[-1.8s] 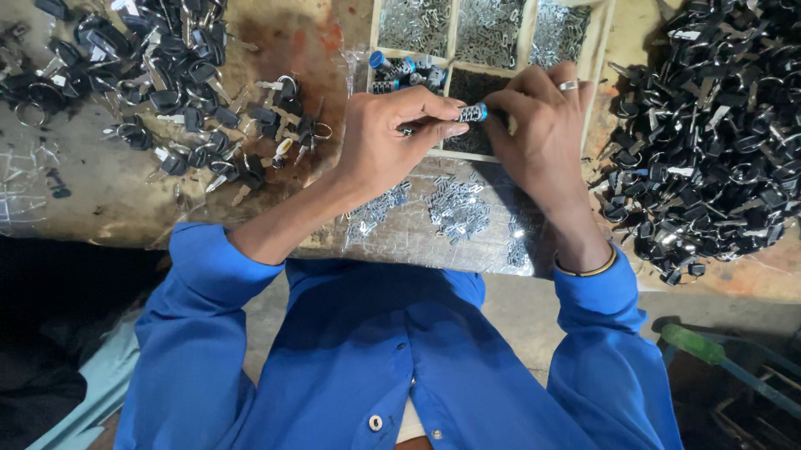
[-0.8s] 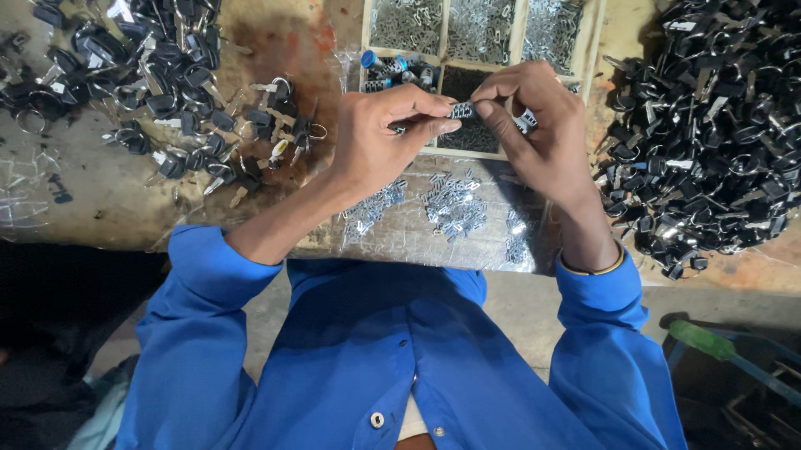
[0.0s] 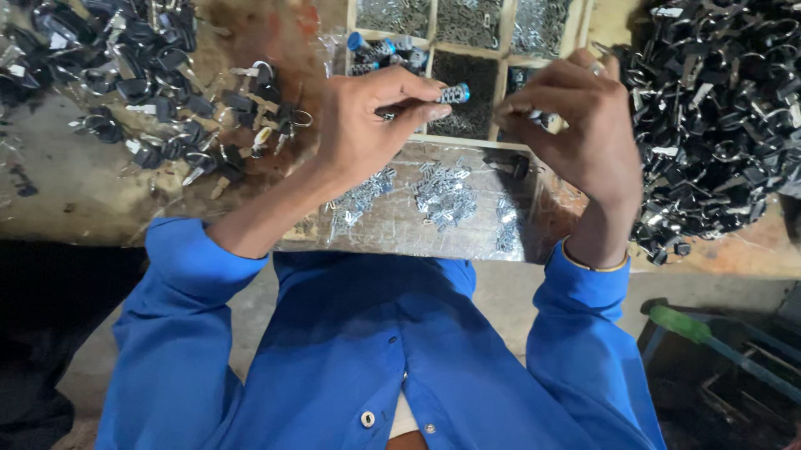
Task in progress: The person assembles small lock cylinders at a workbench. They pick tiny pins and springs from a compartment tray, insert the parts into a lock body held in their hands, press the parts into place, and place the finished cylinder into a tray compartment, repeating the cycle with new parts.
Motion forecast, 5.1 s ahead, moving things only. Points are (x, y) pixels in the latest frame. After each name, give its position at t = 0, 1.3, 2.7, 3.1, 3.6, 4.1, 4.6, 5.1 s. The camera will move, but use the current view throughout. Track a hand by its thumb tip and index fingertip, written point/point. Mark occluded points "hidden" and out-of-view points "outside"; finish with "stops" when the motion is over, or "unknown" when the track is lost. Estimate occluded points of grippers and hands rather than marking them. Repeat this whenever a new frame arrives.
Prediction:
small lock cylinder with blue cap: (453, 94) (392, 282) (402, 281) (392, 275) (390, 276) (327, 279) (327, 279) (373, 282)
left hand: (438, 105)/(435, 93) (388, 293)/(380, 272) (396, 291)/(388, 279) (387, 288)/(379, 272) (381, 288)/(376, 275) (322, 293)/(314, 281) (324, 293)/(314, 282) (367, 296)/(360, 283)
right hand: (505, 123)/(505, 110) (438, 288)/(446, 273) (424, 294)/(427, 278) (427, 296)/(428, 292) (398, 289)/(411, 279) (355, 288)/(356, 264) (351, 299)/(361, 258) (411, 282)/(410, 275)

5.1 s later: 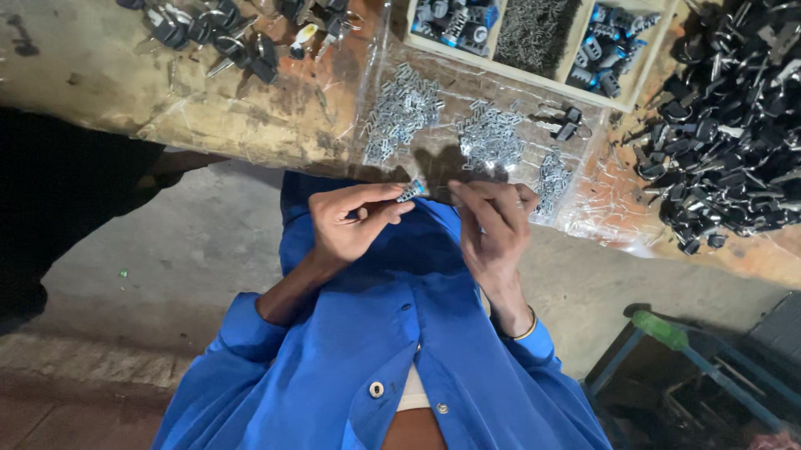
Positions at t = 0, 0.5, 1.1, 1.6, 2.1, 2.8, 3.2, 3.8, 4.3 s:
small lock cylinder with blue cap: (411, 191) (432, 195) (438, 201) (441, 203) (441, 202) (444, 203) (425, 198) (426, 197) (382, 184)
left hand: (401, 207)/(396, 190) (419, 209)/(420, 190) (427, 212)/(426, 197) (429, 214)/(430, 197) (429, 214)/(429, 197) (425, 217)/(432, 204) (416, 213)/(412, 194) (415, 211)/(413, 193) (374, 200)/(368, 183)
right hand: (454, 196)/(458, 184) (440, 206)/(461, 198) (529, 205)/(543, 197) (505, 227)/(537, 204) (501, 230)/(512, 228) (443, 222)/(458, 212) (454, 215)/(465, 198) (432, 211)/(444, 205) (405, 212)/(412, 177)

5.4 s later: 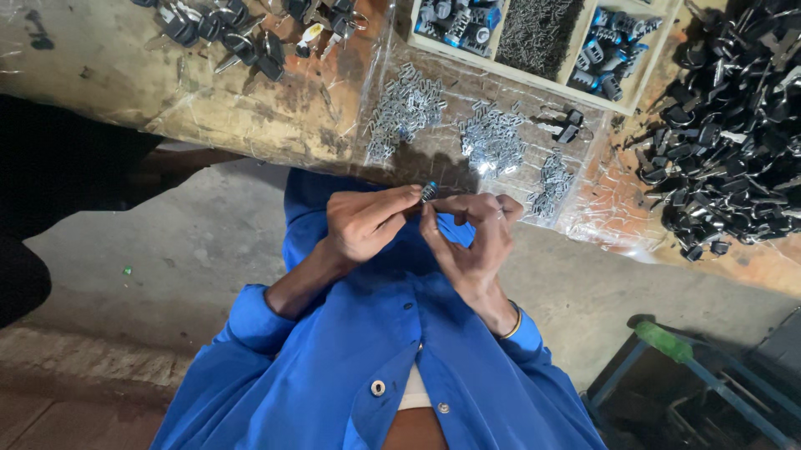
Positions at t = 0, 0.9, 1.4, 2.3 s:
small lock cylinder with blue cap: (427, 193) (435, 205) (446, 202) (516, 305)
bunch of black-headed keys: (567, 126) (567, 126) (617, 147) hidden
left hand: (403, 207)/(413, 192) (428, 223)/(436, 209) (448, 209)/(450, 187) (441, 235)/(448, 197)
right hand: (427, 208)/(454, 204) (431, 224)/(447, 208) (608, 160)/(631, 158) (549, 243)/(541, 243)

